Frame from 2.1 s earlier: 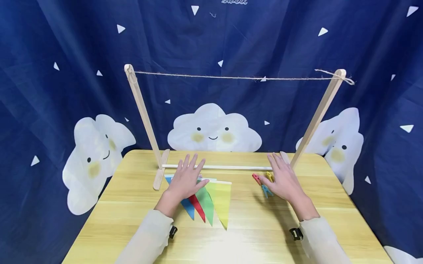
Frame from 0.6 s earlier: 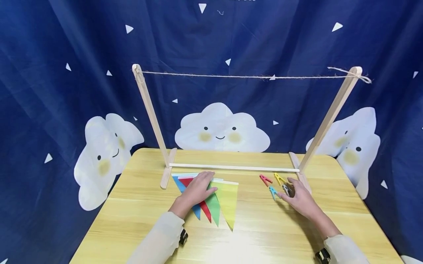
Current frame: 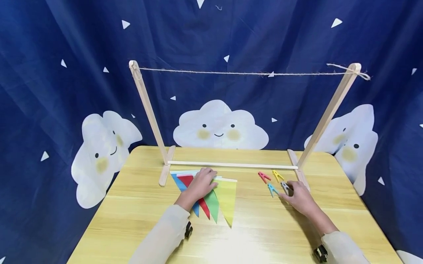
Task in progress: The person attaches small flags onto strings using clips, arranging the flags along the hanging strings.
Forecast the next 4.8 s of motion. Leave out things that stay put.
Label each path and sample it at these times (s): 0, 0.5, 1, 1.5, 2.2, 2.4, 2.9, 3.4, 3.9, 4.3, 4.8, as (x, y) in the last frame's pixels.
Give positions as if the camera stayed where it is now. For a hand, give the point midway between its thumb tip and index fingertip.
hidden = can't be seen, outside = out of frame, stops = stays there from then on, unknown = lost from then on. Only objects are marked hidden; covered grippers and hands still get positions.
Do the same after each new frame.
yellow triangular flag: (226, 197) (226, 197) (226, 197) (226, 196) (228, 198) (228, 197) (229, 196) (231, 191) (234, 184) (237, 175) (245, 170)
gray clothespin: (286, 188) (286, 188) (286, 187) (286, 187) (286, 187) (287, 187) (289, 184) (290, 178) (290, 171) (290, 164) (290, 151)
left hand: (216, 180) (215, 180) (216, 180) (215, 181) (216, 184) (218, 182) (220, 180) (222, 177) (225, 172) (230, 166) (238, 160)
right hand: (283, 191) (286, 193) (286, 193) (287, 193) (288, 193) (289, 192) (291, 188) (290, 181) (292, 173) (292, 167) (293, 154)

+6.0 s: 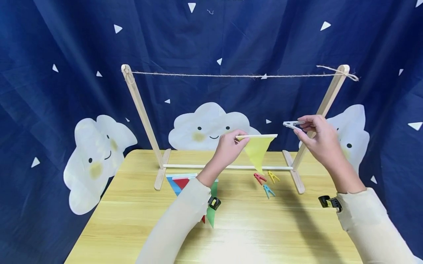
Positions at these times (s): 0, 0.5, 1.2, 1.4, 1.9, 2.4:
yellow triangular flag: (257, 149) (264, 136) (280, 126) (282, 125) (289, 118) (293, 110)
gray clothespin: (293, 125) (299, 112) (312, 95) (317, 91) (325, 79) (332, 66)
left hand: (249, 138) (254, 126) (269, 114) (271, 112) (279, 103) (282, 95)
right hand: (297, 126) (304, 112) (318, 94) (323, 89) (332, 76) (339, 59)

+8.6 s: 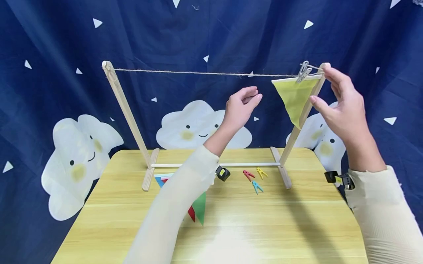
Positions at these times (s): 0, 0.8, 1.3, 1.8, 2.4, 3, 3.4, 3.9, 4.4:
left hand: (259, 91) (238, 116) (232, 129) (221, 143) (206, 155) (197, 168) (192, 174) (189, 178) (188, 179)
right hand: (319, 82) (303, 119) (290, 137) (277, 151) (267, 165) (259, 179) (256, 183) (256, 188) (255, 190)

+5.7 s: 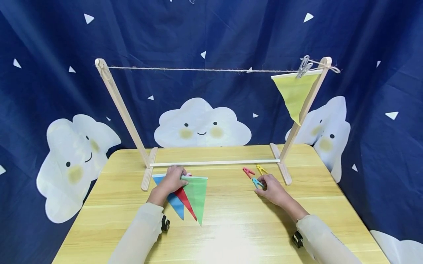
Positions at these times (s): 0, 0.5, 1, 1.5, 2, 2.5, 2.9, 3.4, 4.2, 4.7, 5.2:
green triangular flag: (196, 194) (195, 196) (195, 195) (197, 193) (198, 192) (197, 191) (198, 191) (198, 190) (202, 178) (204, 168) (207, 158)
light blue clothespin: (257, 183) (257, 183) (257, 183) (257, 183) (256, 183) (257, 181) (259, 175) (259, 171) (260, 157) (258, 150) (257, 143)
left hand: (185, 180) (184, 182) (184, 183) (187, 180) (188, 178) (188, 177) (189, 177) (190, 175) (194, 166) (196, 158) (198, 148)
right hand: (256, 187) (257, 188) (257, 188) (257, 188) (257, 188) (259, 185) (261, 179) (260, 174) (262, 158) (261, 151) (261, 144)

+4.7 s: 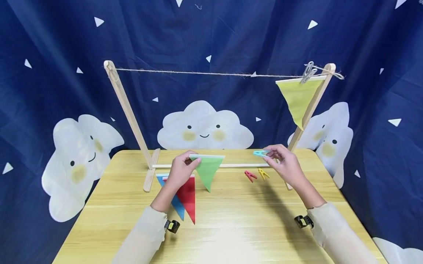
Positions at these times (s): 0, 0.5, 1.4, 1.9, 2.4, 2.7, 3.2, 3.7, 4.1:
green triangular flag: (208, 169) (211, 160) (219, 146) (223, 141) (229, 132) (231, 128) (238, 117) (240, 110) (244, 108)
light blue clothespin: (261, 153) (260, 146) (262, 126) (262, 116) (266, 101) (269, 91) (271, 76) (269, 68) (266, 66)
left hand: (199, 160) (202, 150) (208, 136) (213, 128) (218, 121) (220, 114) (226, 103) (228, 95) (232, 93)
right hand: (264, 155) (265, 147) (265, 126) (267, 115) (271, 99) (274, 89) (275, 72) (274, 63) (269, 61)

